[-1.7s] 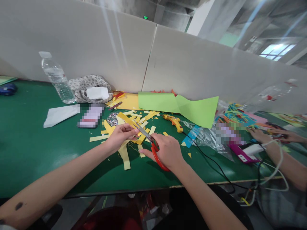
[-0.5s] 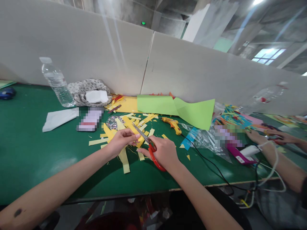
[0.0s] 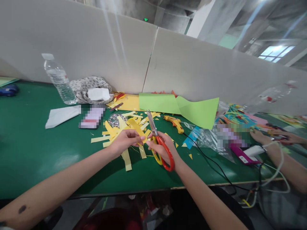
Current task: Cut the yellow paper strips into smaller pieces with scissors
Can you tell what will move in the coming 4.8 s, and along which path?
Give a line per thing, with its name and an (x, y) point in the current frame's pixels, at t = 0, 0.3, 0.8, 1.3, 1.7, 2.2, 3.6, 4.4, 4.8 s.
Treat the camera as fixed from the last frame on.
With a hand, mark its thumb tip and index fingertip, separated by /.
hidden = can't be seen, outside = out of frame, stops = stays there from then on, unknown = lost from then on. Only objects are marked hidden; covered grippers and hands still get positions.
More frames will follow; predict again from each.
red and yellow handled scissors: (156, 137) (157, 137) (162, 135) (162, 135) (162, 134) (169, 132) (164, 139) (153, 143) (152, 142)
yellow paper strip: (138, 129) (140, 131) (138, 151) (140, 152) (143, 154) (149, 151) (146, 141) stops
left hand: (145, 138)/(141, 140) (147, 140)/(143, 141) (144, 140)/(147, 141) (148, 145)/(145, 147) (149, 146)/(147, 148) (146, 173)/(143, 172) (144, 133)/(142, 134) (141, 130)/(139, 131) (141, 130)/(138, 130)
right hand: (146, 143)/(149, 138) (147, 142)/(150, 137) (150, 138)/(152, 133) (151, 138)/(153, 133) (151, 140)/(155, 134) (156, 135)/(161, 129) (149, 140)/(157, 131) (140, 148)/(150, 140) (140, 148)/(150, 139)

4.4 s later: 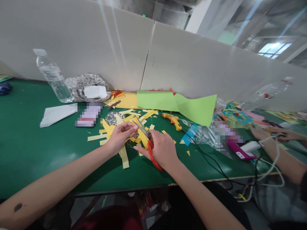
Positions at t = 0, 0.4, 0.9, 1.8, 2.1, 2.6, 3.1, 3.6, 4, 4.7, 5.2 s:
red and yellow handled scissors: (150, 141) (150, 140) (151, 140) (153, 139) (156, 136) (156, 136) (150, 140) stops
left hand: (138, 127)/(136, 128) (138, 127)/(135, 127) (138, 127)/(136, 127) (140, 130)/(137, 131) (139, 129)/(137, 130) (141, 133)/(138, 133) (138, 128)/(135, 129) (138, 128)/(136, 129) (138, 128)/(135, 129) (135, 124)/(132, 125) (137, 127)/(134, 127)
right hand: (138, 145)/(148, 137) (137, 146)/(148, 136) (139, 145)/(149, 138) (142, 141)/(151, 138) (143, 143)/(149, 136) (145, 141)/(149, 134) (137, 145)/(148, 138) (139, 144)/(149, 139) (141, 142)/(149, 138) (142, 142)/(151, 137) (141, 145)/(150, 138)

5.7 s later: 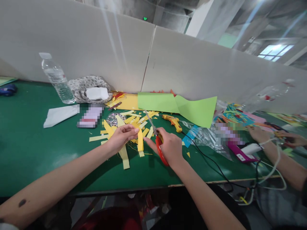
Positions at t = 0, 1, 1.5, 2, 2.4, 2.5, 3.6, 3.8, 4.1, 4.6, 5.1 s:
red and yellow handled scissors: (157, 137) (164, 136) (163, 141) (164, 140) (165, 138) (165, 138) (162, 134) (164, 133) (162, 136) (165, 136) (166, 136)
yellow paper strip: (140, 140) (139, 133) (139, 133) (139, 133) (139, 133) (139, 133) (139, 133) (139, 133) hidden hidden hidden
wider yellow paper strip: hidden (150, 116) (150, 116) (150, 116) (152, 113) (151, 105) (146, 130) (149, 140) (148, 138) (146, 139) (147, 142)
left hand: (138, 130)/(136, 130) (127, 119)/(123, 111) (135, 125)/(135, 124) (147, 120)/(147, 117) (146, 111)/(148, 108) (148, 105)/(149, 102) (143, 143)/(142, 142) (144, 152)/(140, 149) (144, 150)/(139, 148) (144, 148)/(136, 146) (145, 152)/(136, 148)
right hand: (149, 137)/(155, 134) (155, 138)/(165, 138) (159, 141)/(165, 142) (160, 141)/(166, 141) (162, 139)/(168, 139) (163, 138)/(168, 138) (151, 133)/(154, 131) (152, 135)/(156, 129) (150, 139)/(154, 132) (156, 130)/(155, 131) (150, 136)/(157, 132)

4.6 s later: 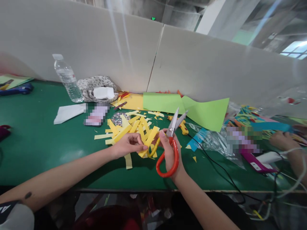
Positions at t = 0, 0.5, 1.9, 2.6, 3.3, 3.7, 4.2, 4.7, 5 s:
red and yellow handled scissors: (169, 138) (170, 138) (176, 136) (179, 129) (161, 140) (157, 142) (152, 144) stops
wider yellow paper strip: (149, 141) (150, 144) (153, 145) (151, 131) (143, 131) (144, 137) (145, 142) stops
left hand: (148, 149)/(139, 147) (148, 153)/(139, 148) (149, 153)/(148, 146) (140, 130)/(138, 126) (144, 135)/(143, 133) (141, 131)/(139, 132) (141, 135)/(141, 135) stops
right hand: (160, 132)/(160, 132) (154, 138)/(161, 133) (161, 134)/(167, 132) (164, 131)/(171, 127) (152, 144)/(154, 139) (147, 146)/(153, 135) (142, 150)/(152, 140) (143, 148)/(153, 142) (144, 147)/(152, 141)

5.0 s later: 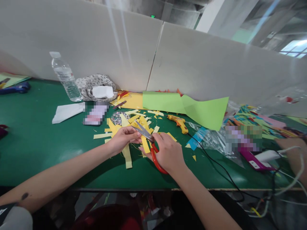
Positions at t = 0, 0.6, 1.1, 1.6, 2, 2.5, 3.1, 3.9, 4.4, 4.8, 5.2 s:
red and yellow handled scissors: (152, 142) (153, 142) (161, 138) (166, 137) (171, 133) (175, 132) (177, 132) (167, 136) (165, 137) (166, 137) (163, 138)
wider yellow paper strip: (145, 142) (145, 142) (145, 140) (148, 153) (151, 145) (151, 142) (153, 140) (145, 137) (142, 134) stops
left hand: (142, 134)/(140, 135) (142, 134)/(140, 135) (141, 134)/(141, 132) (143, 149)/(149, 151) (150, 150)/(147, 154) (147, 149)/(143, 150) (144, 145)/(141, 146) (137, 129)/(138, 124) (145, 137)/(145, 141) stops
right hand: (144, 146)/(152, 141) (153, 142)/(153, 140) (148, 138)/(153, 138) (152, 138)/(158, 133) (156, 135)/(163, 131) (158, 135)/(166, 130) (161, 135)/(168, 130) (154, 143)/(160, 137) (150, 141)/(156, 134) (150, 139)/(157, 132) (147, 142)/(154, 135)

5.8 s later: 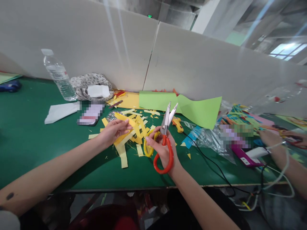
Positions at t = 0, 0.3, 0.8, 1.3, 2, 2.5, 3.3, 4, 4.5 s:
red and yellow handled scissors: (164, 135) (155, 139) (155, 138) (158, 137) (158, 137) (155, 138) (156, 139) (148, 142) (148, 143)
wider yellow paper strip: (125, 119) (135, 132) (137, 133) (140, 133) (140, 134) (137, 134) (129, 124) (125, 121) (126, 122)
left hand: (129, 120)/(128, 123) (141, 138)/(140, 142) (141, 137)/(138, 141) (140, 139)/(140, 140) (136, 127)/(138, 136) (131, 123)/(130, 126) (138, 132)/(136, 134) (133, 129)/(134, 129) (134, 130)/(133, 130)
right hand: (147, 137)/(154, 132) (141, 144)/(147, 137) (142, 145)/(147, 138) (144, 142)/(151, 135) (144, 142)/(150, 135) (140, 144)/(148, 136) (141, 143)/(149, 134) (134, 154)/(146, 139) (134, 154)/(146, 139)

